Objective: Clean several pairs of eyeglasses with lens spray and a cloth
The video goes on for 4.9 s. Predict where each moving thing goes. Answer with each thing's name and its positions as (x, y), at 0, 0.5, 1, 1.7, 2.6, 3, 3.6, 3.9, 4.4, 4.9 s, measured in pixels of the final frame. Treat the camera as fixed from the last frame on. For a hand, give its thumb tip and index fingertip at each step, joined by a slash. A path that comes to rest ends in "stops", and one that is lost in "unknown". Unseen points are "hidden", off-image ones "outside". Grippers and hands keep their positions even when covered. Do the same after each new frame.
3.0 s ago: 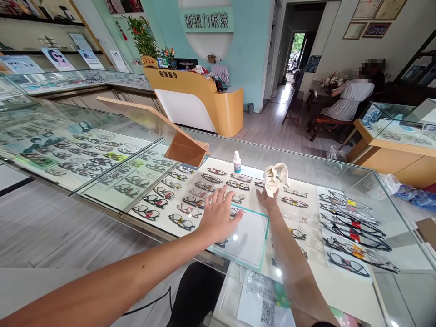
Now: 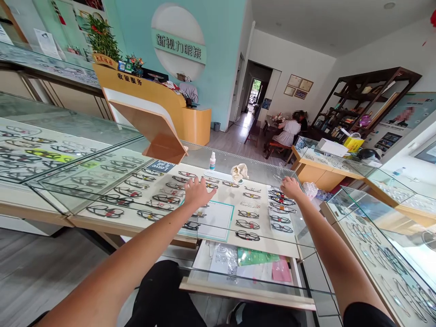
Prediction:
translucent olive-framed eyeglasses: (281, 186) (230, 243) (222, 244) (224, 201) (228, 190) stops
right hand: (282, 184)/(281, 185) (246, 256)/(241, 259) (228, 259)/(228, 256) (221, 212)/(225, 201) (226, 196)/(230, 191) (225, 197)/(229, 191) (202, 226)/(199, 216) (215, 254)/(209, 250) (285, 189)/(283, 194) (283, 189)/(282, 191)

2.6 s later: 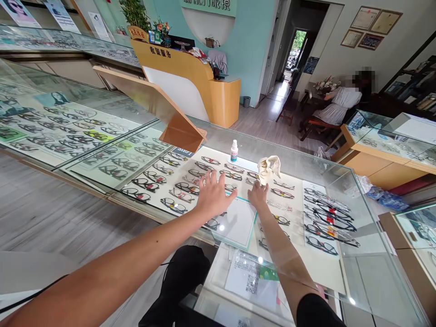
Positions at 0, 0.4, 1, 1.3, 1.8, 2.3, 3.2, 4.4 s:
translucent grey-framed eyeglasses: hidden hidden (330, 201) (330, 201) (333, 203) (325, 200) outside (248, 194)
right hand: (250, 190)/(255, 183) (249, 191)/(255, 183) (220, 230)/(218, 216) (231, 277)/(225, 266) (343, 208)/(338, 212) (334, 200)/(330, 200) outside (239, 201)/(251, 192)

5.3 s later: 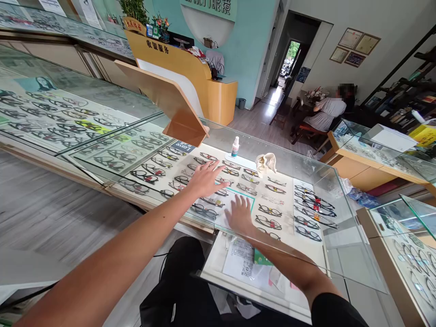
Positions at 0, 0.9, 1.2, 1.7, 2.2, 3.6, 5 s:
black eyeglasses with red tag: (315, 199) (315, 199) (312, 197) (312, 198) (244, 256) (241, 199) (241, 200)
right hand: (226, 210)/(231, 203) (325, 204)/(321, 202) (316, 202)/(315, 200) (315, 222)/(310, 204) (250, 275)/(247, 275) (231, 209)/(241, 199) (221, 271)/(219, 273)

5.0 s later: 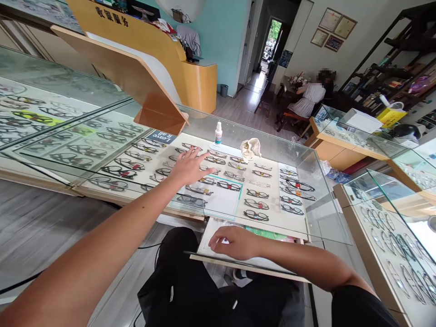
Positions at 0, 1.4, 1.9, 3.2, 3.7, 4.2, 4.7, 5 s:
black eyeglasses with red tag: (297, 185) (291, 182) (235, 238) (225, 196) stops
grey eyeglasses with orange tag: (298, 193) (298, 193) (298, 193) (298, 193) (298, 193) (298, 193) (295, 194) (245, 240)
right hand: (212, 249)/(209, 252) (295, 199)/(289, 185) (239, 259)/(235, 241) (216, 208)/(225, 197) (216, 231)/(217, 230) (299, 202)/(297, 197) (296, 204)/(294, 195) (270, 261)/(256, 243)

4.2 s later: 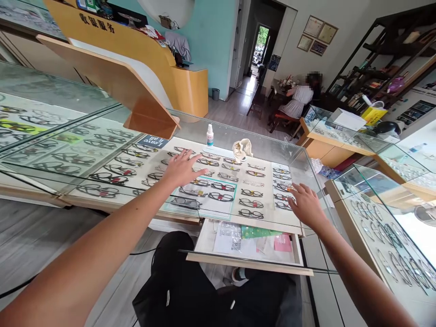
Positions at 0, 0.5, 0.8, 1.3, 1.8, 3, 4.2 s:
wood-fronted display case drawer: (249, 250) (249, 250) (249, 250) (249, 250) (249, 250) (252, 259) (245, 232)
grey eyeglasses with orange tag: (287, 189) (285, 189) (237, 234) (221, 217) (215, 210) stops
left hand: (206, 169)/(200, 155) (207, 169)/(200, 156) (207, 170)/(200, 156) (207, 170)/(200, 156) (207, 170)/(200, 156) (205, 169)/(199, 155) (178, 132)/(155, 122)
right hand: (289, 197)/(287, 192) (286, 199)/(284, 191) (261, 251)/(248, 237) (219, 230)/(223, 216) (210, 223)/(214, 212) (258, 275)/(258, 241) (260, 216)/(264, 196)

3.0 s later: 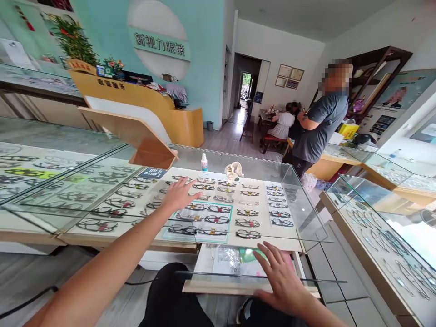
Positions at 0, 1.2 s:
wood-fronted display case drawer: (249, 278) (241, 249)
left hand: (201, 193)/(195, 180) (177, 163)/(157, 157)
right hand: (255, 292)/(251, 255) (254, 232)/(255, 211)

